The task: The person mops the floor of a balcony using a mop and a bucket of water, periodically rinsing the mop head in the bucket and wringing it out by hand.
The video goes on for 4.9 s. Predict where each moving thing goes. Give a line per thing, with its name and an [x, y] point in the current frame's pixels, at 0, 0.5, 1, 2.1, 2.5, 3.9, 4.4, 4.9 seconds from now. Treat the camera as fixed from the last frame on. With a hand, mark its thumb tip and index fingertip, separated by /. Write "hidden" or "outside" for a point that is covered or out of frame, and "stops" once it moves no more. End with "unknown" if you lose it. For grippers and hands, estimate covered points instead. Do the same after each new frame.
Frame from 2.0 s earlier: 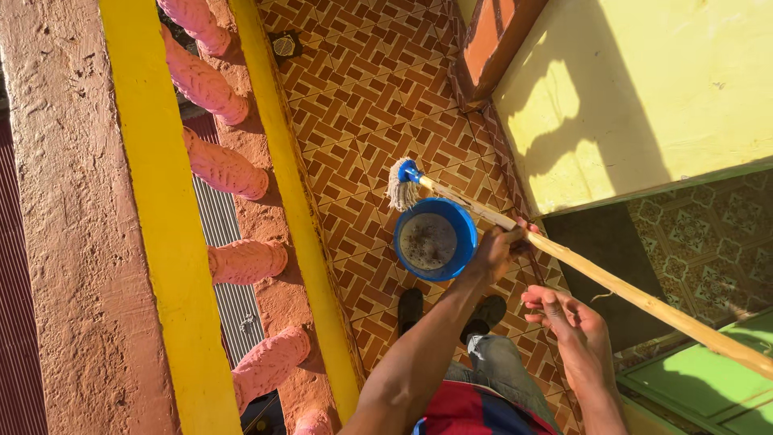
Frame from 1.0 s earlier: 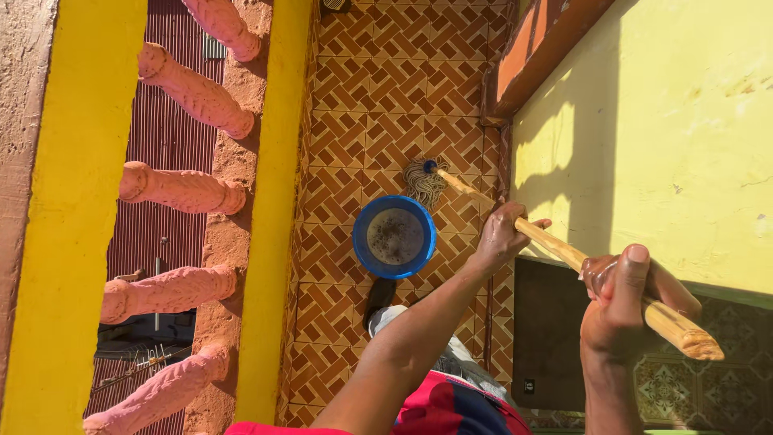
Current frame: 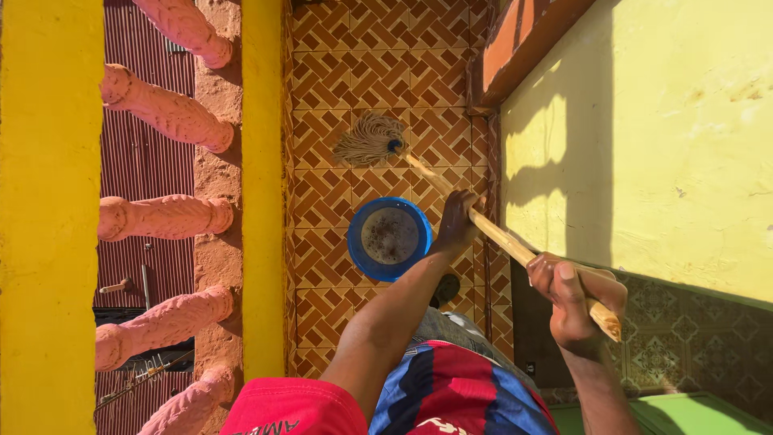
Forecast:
string mop with wooden handle: [476, 217] [546, 250] [525, 255] outside outside outside outside outside
left hand: [482, 208]/[476, 200] [559, 250]/[545, 257] [534, 239]/[523, 243] [537, 398]/[527, 389] outside/[533, 429] outside outside outside
right hand: [564, 265]/[559, 303] [649, 250]/[634, 310] [633, 308]/[610, 350] outside outside unknown

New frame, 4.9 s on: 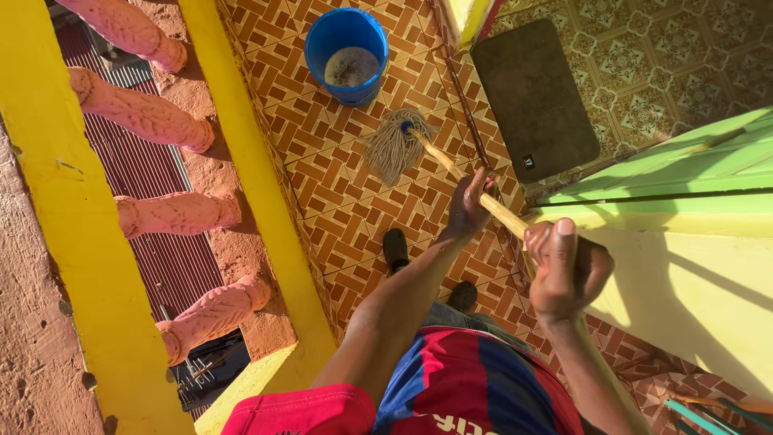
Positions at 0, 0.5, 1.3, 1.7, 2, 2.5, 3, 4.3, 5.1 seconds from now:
string mop with wooden handle: [487, 202] [569, 252] [544, 259] [578, 321] [628, 320] [527, 371] outside outside outside
left hand: [497, 183]/[494, 172] [579, 231]/[552, 241] [544, 245]/[532, 242] [568, 280]/[553, 290] [620, 288]/[612, 274] [525, 342]/[523, 336] [514, 418]/[508, 426] outside outside
right hand: [568, 225]/[545, 258] [678, 293]/[647, 335] [664, 314]/[637, 345] [749, 372]/[738, 416] outside outside outside outside outside

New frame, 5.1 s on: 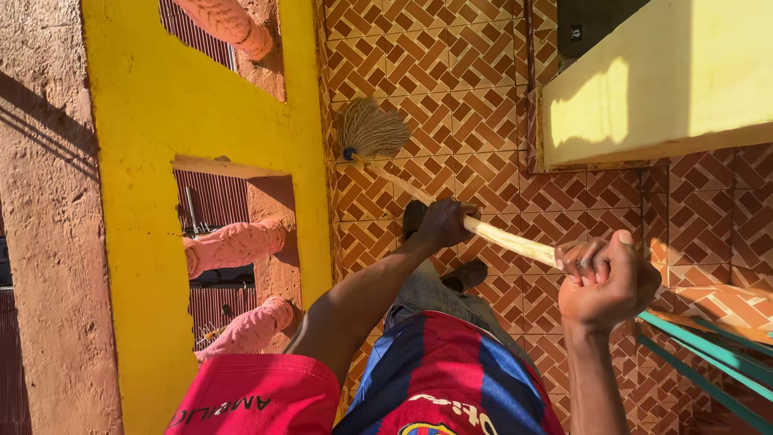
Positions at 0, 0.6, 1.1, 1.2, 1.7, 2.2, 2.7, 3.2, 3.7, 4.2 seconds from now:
string mop with wooden handle: [471, 225] [566, 298] [547, 348] [507, 349] [416, 429] [498, 415] [498, 402] [549, 407] [627, 409] [753, 411]
left hand: [480, 231]/[476, 221] [586, 270]/[571, 263] [551, 327]/[544, 312] [518, 323]/[515, 306] [443, 358]/[433, 370] [544, 371]/[536, 355] [513, 370]/[505, 363] [566, 353]/[557, 344] [633, 375]/[621, 358] [734, 418]/[716, 388]
right hand: [633, 234]/[618, 282] [622, 369]/[633, 416] outside outside outside outside outside outside outside outside

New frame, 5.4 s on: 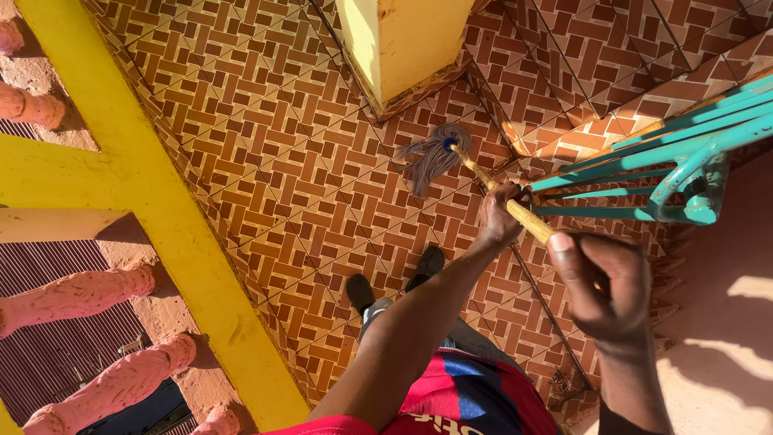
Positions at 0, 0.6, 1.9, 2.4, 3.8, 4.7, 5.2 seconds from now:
string mop with wooden handle: [512, 207] [560, 204] [494, 218] [449, 293] [398, 326] [416, 351] [440, 315]
left hand: [531, 193]/[520, 206] [567, 212]/[561, 202] [515, 203]/[514, 200] [458, 266]/[451, 257] [406, 316]/[403, 307] [430, 324]/[423, 312] [446, 292]/[430, 281]
right hand: [560, 240]/[570, 280] outside/[753, 253] [580, 213]/[591, 252] [584, 291]/[583, 320] [471, 276]/[496, 288] [451, 306]/[488, 313] [482, 257]/[495, 271]

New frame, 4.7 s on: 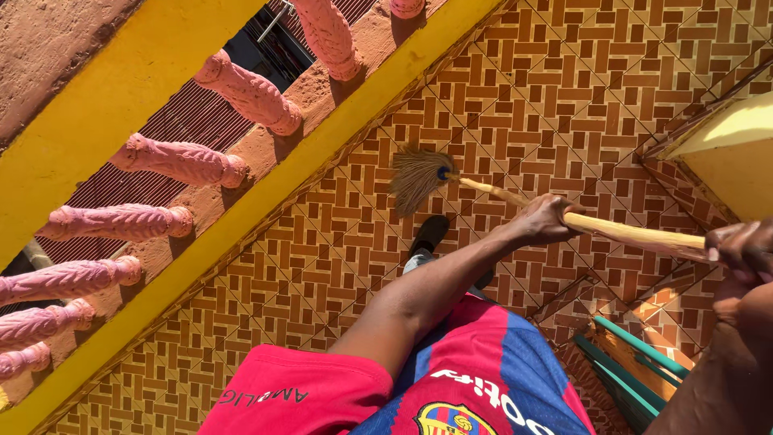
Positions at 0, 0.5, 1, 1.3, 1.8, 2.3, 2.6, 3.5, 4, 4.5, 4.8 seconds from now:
string mop with wooden handle: [571, 220] [587, 240] [444, 272] [482, 242] [442, 241] [328, 297] [276, 353] [354, 259] [250, 374] [167, 412] [179, 421]
left hand: [576, 232]/[574, 224] [590, 244]/[590, 227] [447, 263]/[445, 253] [490, 217]/[490, 226] [514, 237]/[521, 220] [352, 280]/[347, 277] [310, 319]/[305, 321] [396, 240]/[391, 225] [282, 333]/[281, 340] [208, 343]/[216, 354] [214, 359]/[220, 369]
right hand: outside/[762, 268] [760, 258]/[737, 276] [563, 243]/[559, 272] [593, 222]/[600, 258] [562, 244]/[562, 272] [385, 285]/[396, 307] [278, 349]/[304, 369] unknown

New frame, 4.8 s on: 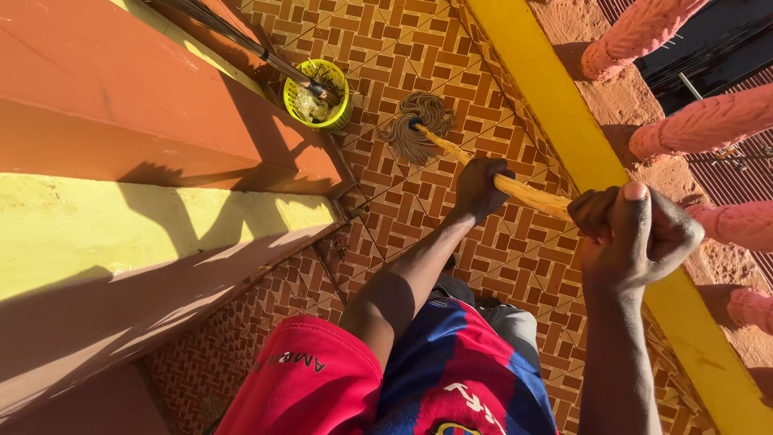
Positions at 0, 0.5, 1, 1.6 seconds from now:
string mop with wooden handle: [502, 182] [583, 223] [553, 260] [503, 302]
left hand: [512, 175]/[499, 180] [568, 212]/[553, 217] [539, 240]/[525, 237] [500, 258]/[488, 266]
right hand: [643, 185]/[615, 240] outside [729, 222]/[744, 262] [625, 361]/[651, 366]

